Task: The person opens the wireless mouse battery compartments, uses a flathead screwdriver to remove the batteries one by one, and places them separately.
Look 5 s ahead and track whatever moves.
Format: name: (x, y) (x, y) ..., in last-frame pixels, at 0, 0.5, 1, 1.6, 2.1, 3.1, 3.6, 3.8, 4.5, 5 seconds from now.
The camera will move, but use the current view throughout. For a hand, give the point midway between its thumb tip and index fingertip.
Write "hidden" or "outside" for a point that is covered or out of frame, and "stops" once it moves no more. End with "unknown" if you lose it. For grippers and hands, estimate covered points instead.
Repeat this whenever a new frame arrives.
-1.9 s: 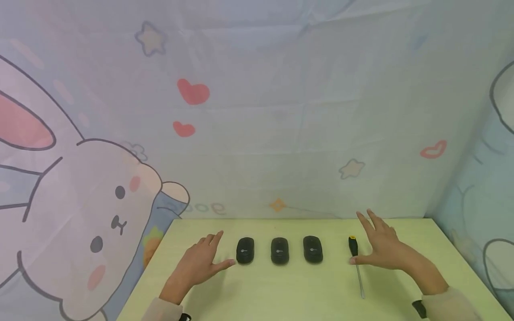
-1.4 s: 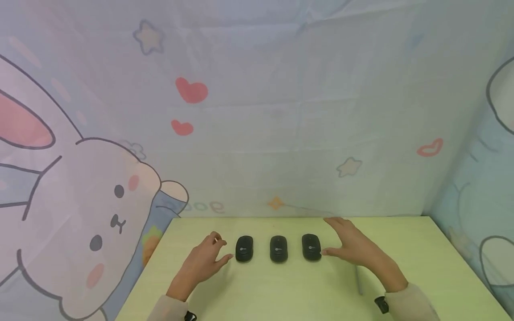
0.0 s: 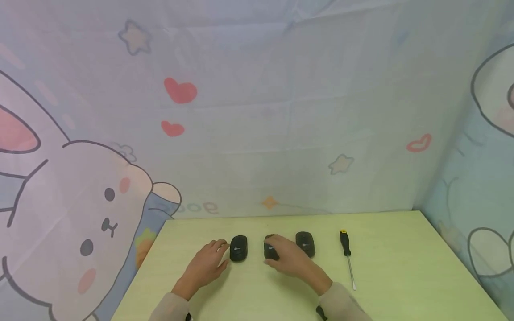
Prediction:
black wireless mouse: (239, 248) (239, 248) (239, 248) (238, 249) (238, 248) (238, 248) (235, 252) (234, 254) (237, 255) (248, 262)
left hand: (229, 247) (232, 249) (231, 250) (233, 250) (234, 248) (235, 249) (232, 249) (232, 250) (235, 247) (246, 246)
right hand: (263, 245) (252, 246) (242, 252) (238, 250) (238, 248) (239, 249) (236, 250) (235, 251) (239, 245) (249, 246)

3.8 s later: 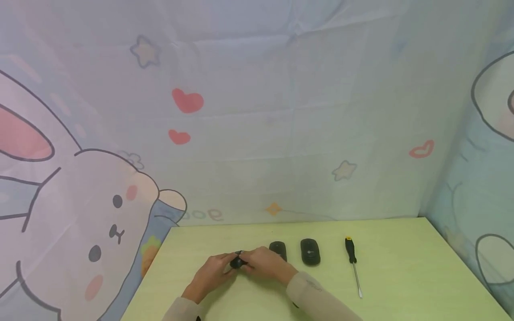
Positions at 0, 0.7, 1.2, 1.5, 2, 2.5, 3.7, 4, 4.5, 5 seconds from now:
black wireless mouse: (239, 260) (243, 262) (253, 269) (263, 274) (277, 281) (289, 285) (296, 282) (295, 281) (297, 282) (301, 284)
left hand: (236, 256) (240, 254) (251, 252) (259, 255) (271, 258) (281, 262) (290, 278) (290, 277) (292, 278) (296, 279)
right hand: (240, 257) (244, 251) (254, 252) (263, 254) (279, 258) (289, 264) (297, 262) (297, 262) (296, 265) (299, 268)

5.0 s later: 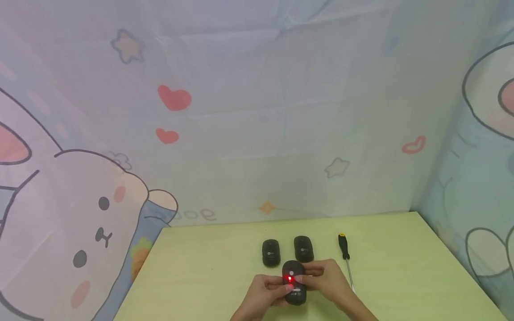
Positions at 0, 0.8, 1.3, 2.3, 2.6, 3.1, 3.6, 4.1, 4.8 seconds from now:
black wireless mouse: (294, 283) (293, 284) (293, 285) (293, 290) (292, 290) (291, 291) (289, 293) stops
black battery cover: hidden (296, 267) (297, 265) (297, 260) (301, 255) (312, 246) (324, 237) (336, 233) (353, 229)
left hand: (289, 278) (287, 281) (288, 281) (287, 284) (287, 285) (286, 286) (284, 288) stops
right hand: (292, 267) (290, 264) (289, 261) (298, 253) (301, 247) (310, 240) (322, 232) (333, 228) (349, 225)

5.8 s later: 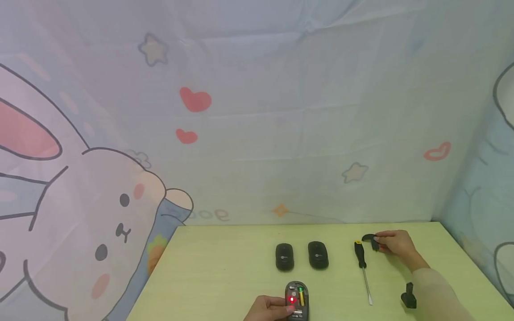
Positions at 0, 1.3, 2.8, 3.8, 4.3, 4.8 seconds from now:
right hand: (367, 233) (365, 229) (350, 242) (348, 248) (348, 248) (348, 244)

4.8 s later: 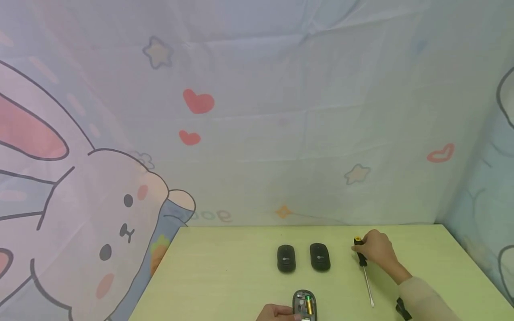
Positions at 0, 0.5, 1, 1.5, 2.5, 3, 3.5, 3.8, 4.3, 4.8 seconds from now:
black and yellow flathead screwdriver: (363, 267) (354, 254) (344, 250) (337, 246) (321, 255) (319, 259) (318, 263) (317, 263) (317, 265) (316, 269)
green and yellow battery: (309, 306) (310, 306) (310, 303) (309, 302) (312, 293) stops
left hand: (299, 308) (300, 308) (299, 306) (299, 303) (302, 297) (303, 297) (303, 297) (303, 296) (302, 297) (301, 292)
right hand: (350, 246) (342, 229) (334, 224) (329, 223) (313, 241) (311, 245) (309, 252) (309, 251) (309, 253) (307, 260)

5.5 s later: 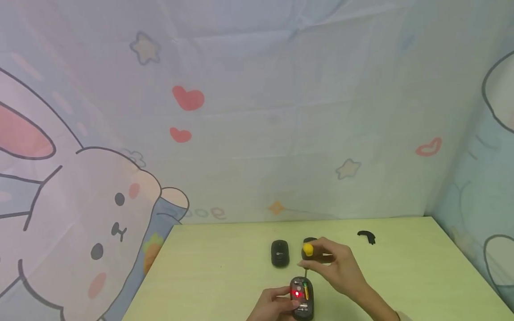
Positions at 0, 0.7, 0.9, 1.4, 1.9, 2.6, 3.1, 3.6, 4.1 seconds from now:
black wireless mouse: (302, 299) (298, 298) (298, 298) (303, 302) (304, 303) (305, 307) (299, 304) (292, 303) (290, 307)
black and yellow flathead screwdriver: (307, 260) (304, 251) (304, 247) (305, 245) (307, 245) (309, 256) (314, 248) (327, 253) (339, 262)
green and yellow battery: (306, 292) (303, 291) (304, 291) (309, 297) (310, 299) (310, 305) (305, 300) (298, 298) (296, 301)
left hand: (295, 288) (290, 288) (291, 288) (296, 290) (297, 290) (298, 294) (291, 293) (285, 293) (283, 297)
right hand: (298, 252) (296, 237) (296, 231) (295, 221) (297, 221) (300, 230) (307, 224) (318, 224) (329, 234)

